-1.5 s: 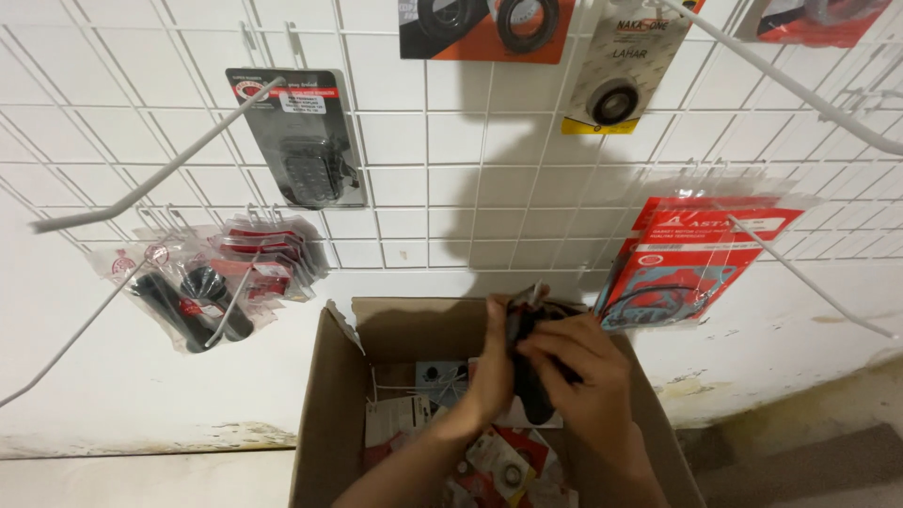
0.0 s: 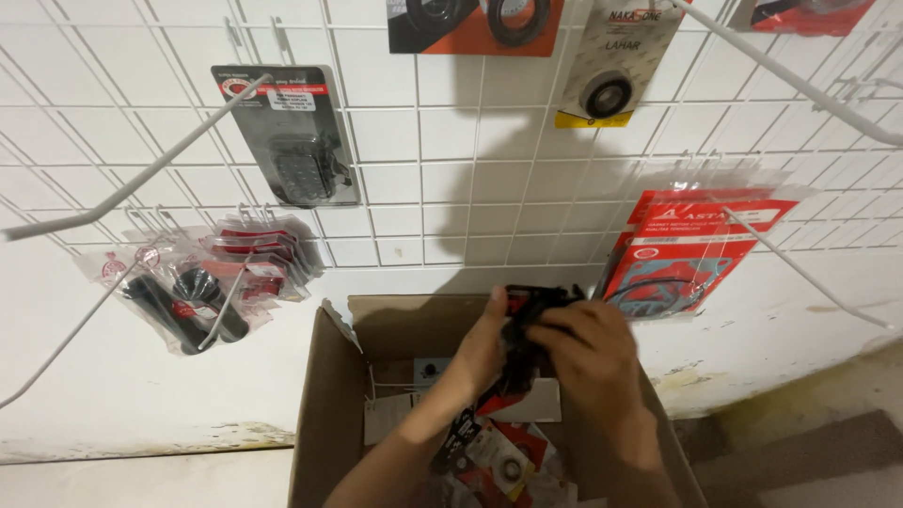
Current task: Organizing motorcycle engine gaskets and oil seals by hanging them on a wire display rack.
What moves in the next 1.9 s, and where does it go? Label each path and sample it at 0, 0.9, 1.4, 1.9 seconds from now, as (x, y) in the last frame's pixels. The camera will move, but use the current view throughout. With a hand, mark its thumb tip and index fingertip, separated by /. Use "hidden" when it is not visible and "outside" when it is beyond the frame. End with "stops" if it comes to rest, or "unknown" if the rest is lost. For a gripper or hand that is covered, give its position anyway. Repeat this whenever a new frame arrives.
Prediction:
left hand: (499, 295)/(542, 306) (498, 291)/(543, 288) (510, 299)/(530, 299) (495, 287)/(508, 284)
right hand: (546, 342)/(534, 332) (568, 328)/(562, 311) (544, 341)/(536, 328) (568, 321)/(563, 307)

